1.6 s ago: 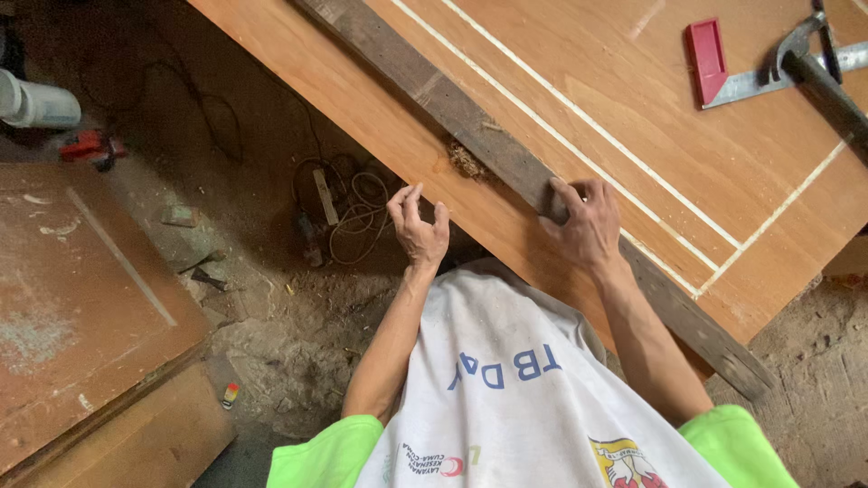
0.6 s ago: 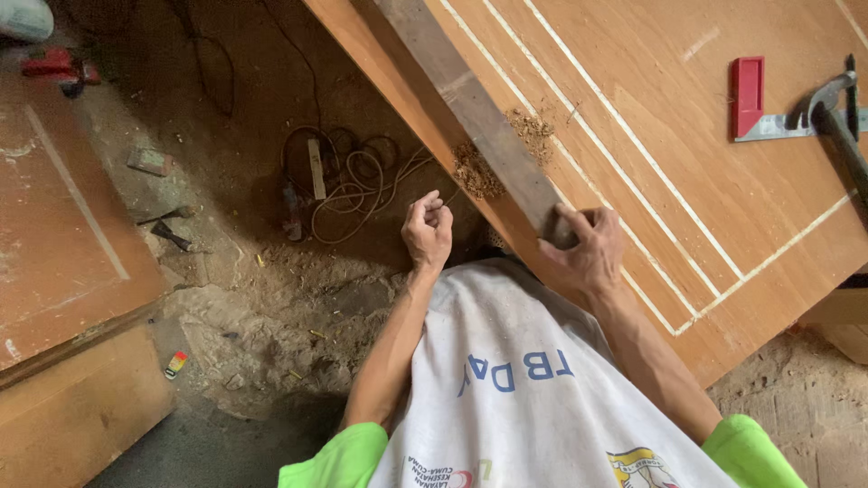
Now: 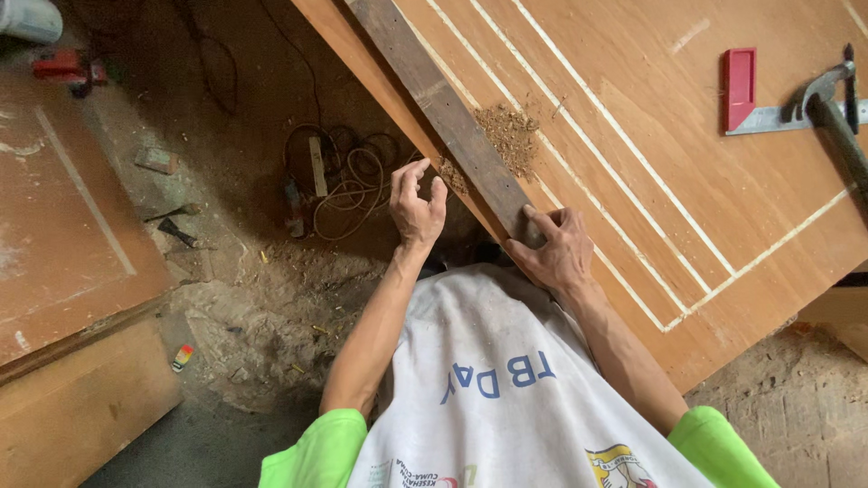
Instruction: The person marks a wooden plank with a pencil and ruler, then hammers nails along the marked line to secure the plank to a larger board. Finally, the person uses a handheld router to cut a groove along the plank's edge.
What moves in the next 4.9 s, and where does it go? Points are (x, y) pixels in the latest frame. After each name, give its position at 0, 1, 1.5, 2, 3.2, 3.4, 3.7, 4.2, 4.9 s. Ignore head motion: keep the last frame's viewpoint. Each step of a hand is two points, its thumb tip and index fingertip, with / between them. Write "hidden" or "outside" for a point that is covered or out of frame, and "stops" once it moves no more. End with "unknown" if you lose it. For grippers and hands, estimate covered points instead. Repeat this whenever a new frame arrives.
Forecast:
long dark wooden plank: (441, 108) (516, 100) (476, 113) (453, 94) stops
steel try square with red handle: (764, 119) (764, 119) (764, 119) (764, 119) (716, 210) (702, 196) (532, 170) (558, 194) (623, 172)
left hand: (436, 180)/(426, 160) (452, 191)/(446, 176) (484, 194)/(480, 177) (483, 205)/(478, 190) (491, 206)/(490, 193) (488, 203)/(486, 193) (487, 204)/(484, 193) (486, 205)/(485, 194) (508, 212)/(509, 204)
right hand: (509, 250)/(524, 214) (561, 260)/(582, 224) (517, 277)/(536, 243) (687, 203)/(719, 200) (700, 269)/(714, 265) (661, 235)/(678, 235) (543, 250)/(548, 217) (565, 231)/(571, 210) (623, 235)/(627, 233)

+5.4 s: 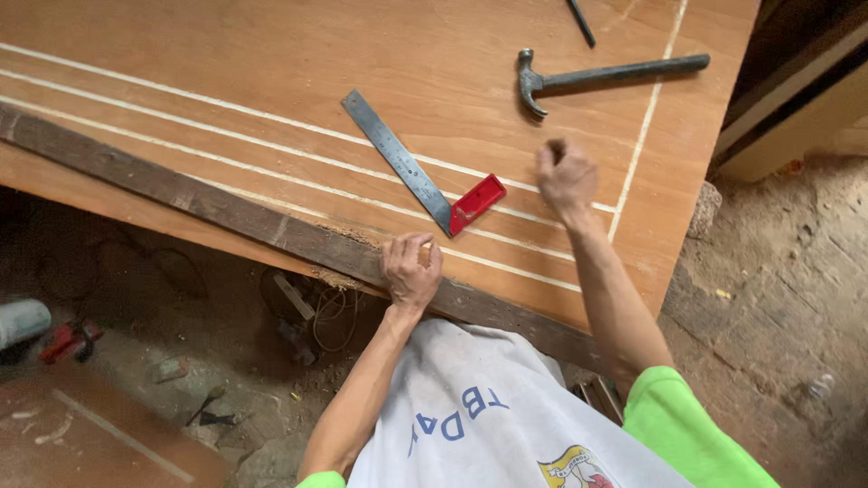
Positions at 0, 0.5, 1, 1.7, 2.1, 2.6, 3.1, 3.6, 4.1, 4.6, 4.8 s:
long dark wooden plank: (282, 230) (282, 230) (282, 230) (282, 230) (150, 295) outside outside outside (334, 176) stops
steel try square with red handle: (418, 182) (389, 189) (364, 182) (401, 208) stops
dark metal claw hammer: (604, 75) (474, 135) (428, 182) (428, 182) (428, 182) (428, 182) (428, 182) (428, 182) (428, 182) (428, 182) (521, 192)
black pencil: (579, 20) (579, 20) (421, 27) (232, 412) outside outside outside outside outside outside (66, 149)
left hand: (434, 244)/(427, 233) (446, 198)/(400, 192) (427, 201)/(382, 188) (329, 281)/(347, 283) (180, 359)/(195, 353) (41, 302)/(51, 303) outside outside outside/(16, 141) (232, 161)/(239, 179) (268, 178)/(269, 192)
right hand: (545, 148)/(546, 155) (484, 94)/(488, 81) outside (362, 221)/(381, 215) (213, 336)/(235, 325) (23, 254)/(30, 226) outside (0, 182)/(7, 158) (13, 160)/(26, 140) (456, 177)/(483, 182) (538, 186)/(574, 181)

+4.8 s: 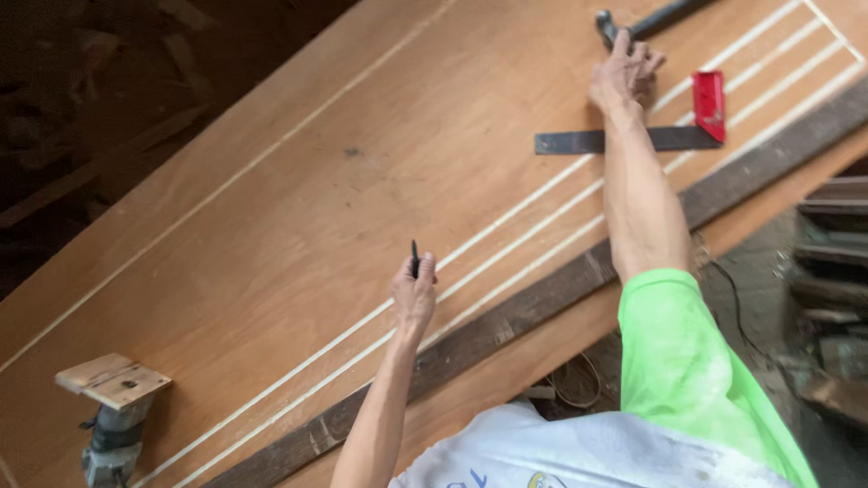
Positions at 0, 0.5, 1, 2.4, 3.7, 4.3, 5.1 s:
long dark wooden plank: (529, 312) (529, 312) (529, 312) (529, 312) (529, 312) (234, 426) (306, 454)
dark metal claw hammer: (651, 23) (326, 278) outside outside outside outside outside
black pencil: (415, 262) (286, 401) outside outside outside outside outside
grey handheld router with wooden base: (115, 427) (115, 427) (115, 427) (115, 427) (115, 427) (115, 427) (134, 373)
left hand: (428, 253)/(432, 267) (341, 285)/(349, 278) outside outside outside outside outside
right hand: (603, 55)/(632, 16) (354, 304)/(348, 300) (123, 461)/(128, 416) outside outside outside (142, 386)/(76, 396)

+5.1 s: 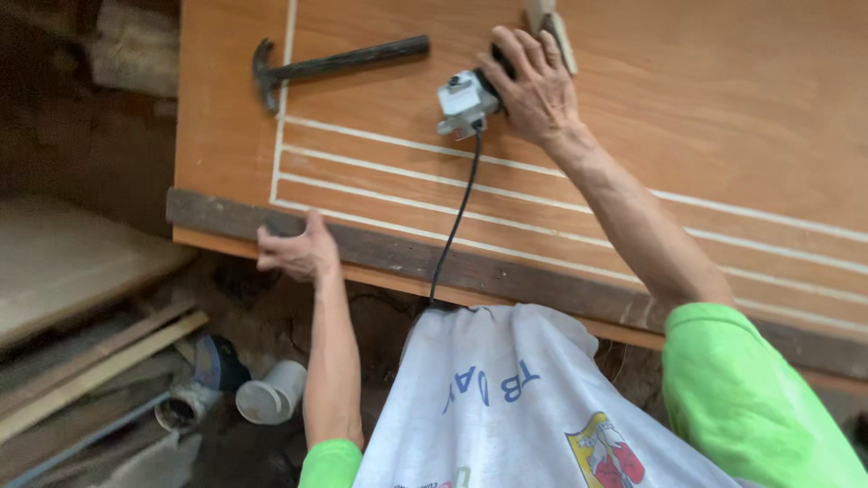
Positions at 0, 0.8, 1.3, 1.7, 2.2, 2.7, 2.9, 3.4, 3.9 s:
steel try square with red handle: hidden hidden hidden outside outside outside (678, 326) (301, 251) (308, 229)
black pencil: (331, 185) (389, 187) (684, 230) (843, 219) outside outside (819, 171) (403, 225) (393, 180)
grey handheld router with wooden base: (502, 84) (559, 71) (565, 84) stops
left hand: (312, 208)/(262, 227) (401, 186)/(416, 186) (695, 244)/(692, 232) (816, 254)/(796, 247) (859, 270)/(828, 257) (766, 330)/(745, 289) (609, 338)/(586, 291) (329, 257)/(303, 255) (329, 236)/(306, 230)
right hand: (509, 105)/(483, 60) (552, 118)/(552, 74) (704, 246)/(690, 239) outside outside outside (796, 180)/(743, 171) (401, 249)/(411, 228) (381, 191)/(392, 195)

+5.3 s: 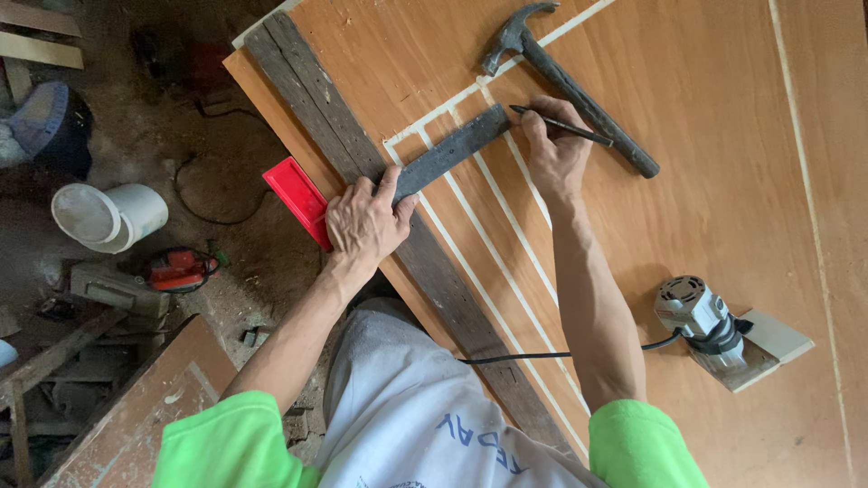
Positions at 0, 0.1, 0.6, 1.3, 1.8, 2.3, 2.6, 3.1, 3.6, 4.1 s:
steel try square with red handle: (423, 169) (424, 170) (424, 170) (424, 170) (429, 174) (523, 280) (597, 470) outside outside outside
black pencil: (562, 126) (558, 127) (552, 129) (545, 131) (551, 137) (611, 320) (630, 475) outside outside outside
left hand: (414, 196)/(394, 164) (414, 198)/(394, 164) (413, 200)/(394, 166) (414, 201)/(396, 168) (418, 198)/(400, 166) (496, 293)/(487, 252) (542, 432)/(555, 397) outside outside outside
right hand: (529, 116)/(531, 104) (527, 115)/(530, 105) (524, 116)/(525, 108) (520, 117)/(519, 113) (522, 117)/(526, 123) (618, 280)/(617, 265) (651, 454)/(660, 457) outside outside outside

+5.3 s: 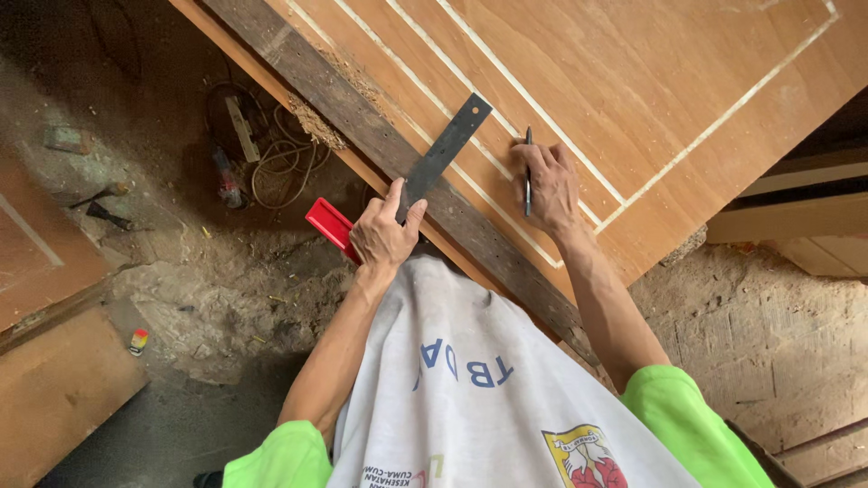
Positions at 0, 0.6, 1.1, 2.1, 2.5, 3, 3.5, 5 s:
steel try square with red handle: (427, 171) (433, 164) (439, 170) (438, 155) (451, 168) (462, 165) (463, 161) (462, 143)
black pencil: (528, 172) (532, 139) (515, 140) (512, 126) (561, 114) (564, 97) (561, 92) (500, 135)
left hand: (424, 206)/(400, 181) (434, 190)/(410, 167) (444, 195)/(420, 177) (444, 180)/(415, 164) (456, 194)/(430, 171) (463, 195)/(437, 171) (462, 191)/(439, 169) (469, 157)/(457, 138)
right hand: (525, 178)/(515, 152) (519, 135)/(517, 114) (503, 136)/(499, 118) (502, 121)/(496, 107) (548, 100)/(537, 79) (532, 92)/(531, 82) (528, 88)/(529, 80) (475, 145)/(476, 116)

